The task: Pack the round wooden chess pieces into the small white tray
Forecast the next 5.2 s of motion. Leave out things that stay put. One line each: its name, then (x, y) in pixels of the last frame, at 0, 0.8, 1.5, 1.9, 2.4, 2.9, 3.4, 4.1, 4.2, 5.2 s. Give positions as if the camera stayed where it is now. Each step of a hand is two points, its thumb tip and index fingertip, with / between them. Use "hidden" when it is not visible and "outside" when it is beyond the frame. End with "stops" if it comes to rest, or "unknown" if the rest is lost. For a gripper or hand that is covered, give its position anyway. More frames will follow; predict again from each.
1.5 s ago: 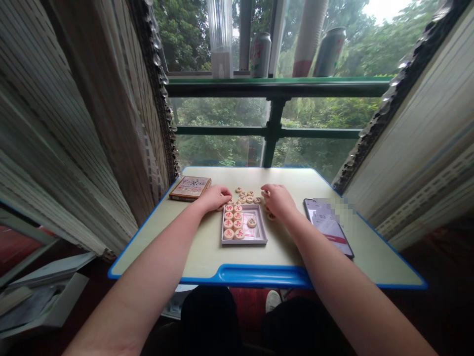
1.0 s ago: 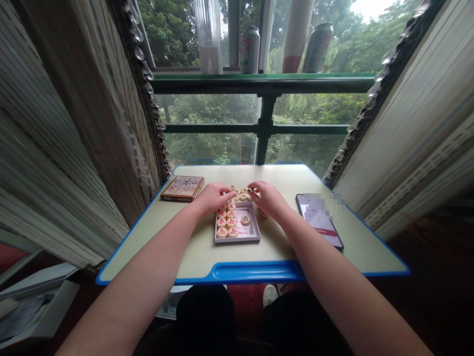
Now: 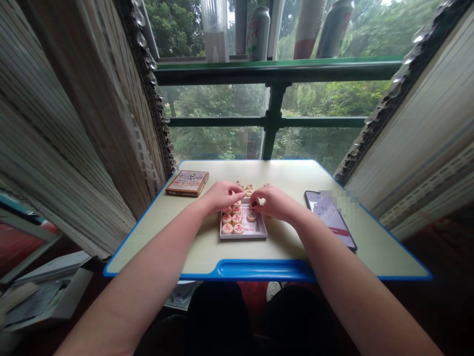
round wooden chess piece: (251, 217) (251, 217) (251, 217) (251, 217) (253, 205) stops
left hand: (245, 194)/(243, 195) (248, 197)/(245, 199) (247, 197)/(243, 198) (246, 194)/(243, 197) (245, 193)/(243, 195) (247, 195)/(243, 198) (247, 196)/(243, 199) (243, 193)/(243, 195) (242, 192)/(243, 188) (215, 203)/(219, 195)
right hand: (257, 206)/(250, 204) (253, 207)/(252, 205) (259, 200)/(254, 200) (254, 205)/(250, 204) (251, 210)/(250, 205) (251, 206)/(254, 202) (252, 205)/(254, 201) (257, 196)/(257, 196) (266, 188)/(262, 190) (270, 199)/(269, 186)

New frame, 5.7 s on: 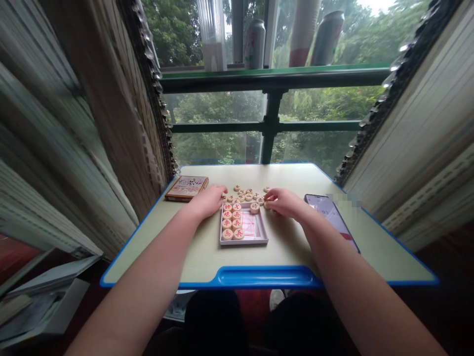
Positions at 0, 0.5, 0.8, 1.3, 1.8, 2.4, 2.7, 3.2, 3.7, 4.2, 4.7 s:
left hand: (224, 199)/(227, 194) (235, 193)/(228, 186) (235, 196)/(227, 189) (234, 190)/(227, 192) (235, 190)/(232, 193) (252, 209)/(255, 215) (250, 209)/(256, 214) (247, 208)/(257, 214) (247, 208)/(257, 213) (245, 205)/(255, 208) (243, 202)/(255, 206)
right hand: (267, 204)/(263, 201) (260, 200)/(254, 200) (262, 200)/(255, 200) (261, 201)/(254, 202) (262, 204)/(254, 198) (261, 200)/(256, 196) stops

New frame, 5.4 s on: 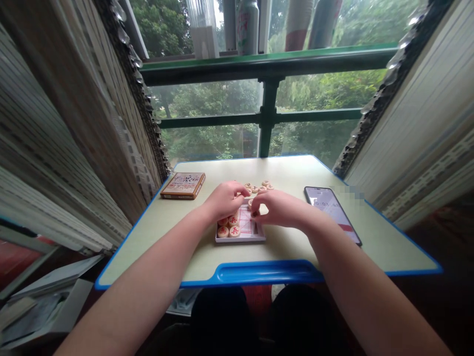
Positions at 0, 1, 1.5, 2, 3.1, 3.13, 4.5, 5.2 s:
left hand: (241, 196)/(250, 198) (238, 191)/(241, 192) (244, 195)/(244, 198) (245, 196)/(242, 204) (231, 199)/(243, 201) (231, 199)/(243, 201) (247, 211)/(254, 217) (241, 204)/(253, 210)
right hand: (259, 219)/(254, 216) (254, 220)/(251, 219) (252, 219)/(249, 219) (254, 219)/(252, 218) (254, 216)/(255, 217) (254, 216)/(255, 217) (264, 208)/(262, 212) (258, 206)/(260, 209)

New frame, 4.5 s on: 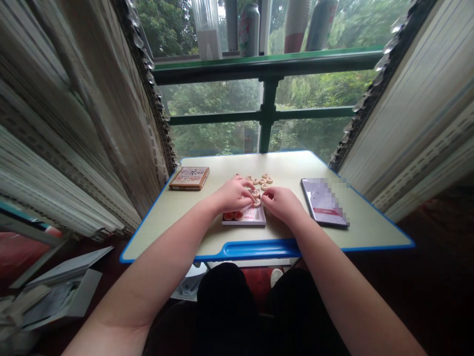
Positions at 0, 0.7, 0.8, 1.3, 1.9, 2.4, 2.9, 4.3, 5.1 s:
left hand: (250, 199)/(255, 204) (244, 193)/(255, 199) (244, 194)/(254, 200) (246, 195)/(254, 201) (245, 194)/(254, 199) (249, 197)/(255, 201) (250, 200)/(254, 204) (239, 183)/(244, 185) (225, 177)/(228, 179)
right hand: (264, 196)/(263, 201) (259, 195)/(261, 198) (259, 195)/(260, 198) (258, 195)/(260, 197) (259, 195)/(261, 198) (259, 196)/(261, 198) (259, 195)/(261, 198) (273, 189)/(269, 187) (280, 192)/(272, 188)

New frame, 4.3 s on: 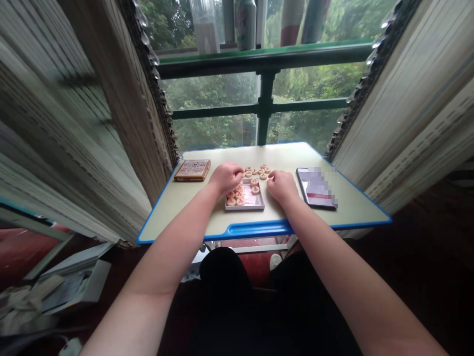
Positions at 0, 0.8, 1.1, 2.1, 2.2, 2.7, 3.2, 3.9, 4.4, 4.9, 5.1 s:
left hand: (241, 173)/(245, 175) (227, 168)/(230, 170) (233, 165)/(236, 169) (230, 162)/(236, 171) (229, 161)/(237, 171) (230, 159)/(237, 175) (232, 162)/(239, 177) (229, 159)/(241, 172) (223, 159)/(237, 167) (222, 157)/(236, 169) (228, 157)/(237, 168)
right hand: (271, 178)/(268, 177) (277, 181)/(270, 177) (272, 164)/(263, 161) (265, 176)/(251, 172) (264, 176)/(250, 173) (266, 173)/(259, 169) (264, 172)/(256, 172) (262, 176)/(246, 173) stops

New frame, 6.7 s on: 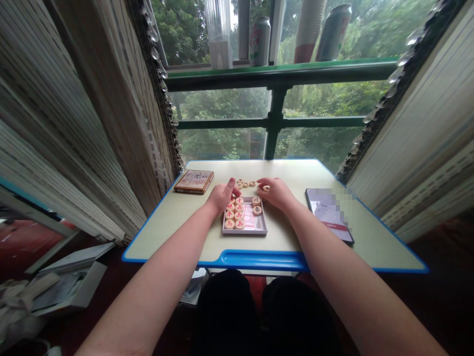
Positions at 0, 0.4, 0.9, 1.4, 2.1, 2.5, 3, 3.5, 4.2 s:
left hand: (233, 177)/(240, 196) (238, 179)/(244, 194) (241, 179)/(247, 188) (244, 181)/(249, 191) (241, 180)/(250, 194) (243, 181)/(249, 196) (245, 181)/(248, 196) (239, 178)/(248, 195) (239, 182)/(250, 193)
right hand: (259, 190)/(256, 183) (263, 195)/(258, 188) (257, 212)/(256, 213) (254, 212)/(254, 216) (254, 212)/(259, 214) (254, 212)/(255, 209) (254, 211)/(255, 210) (255, 210)/(256, 208) (284, 199)/(274, 190)

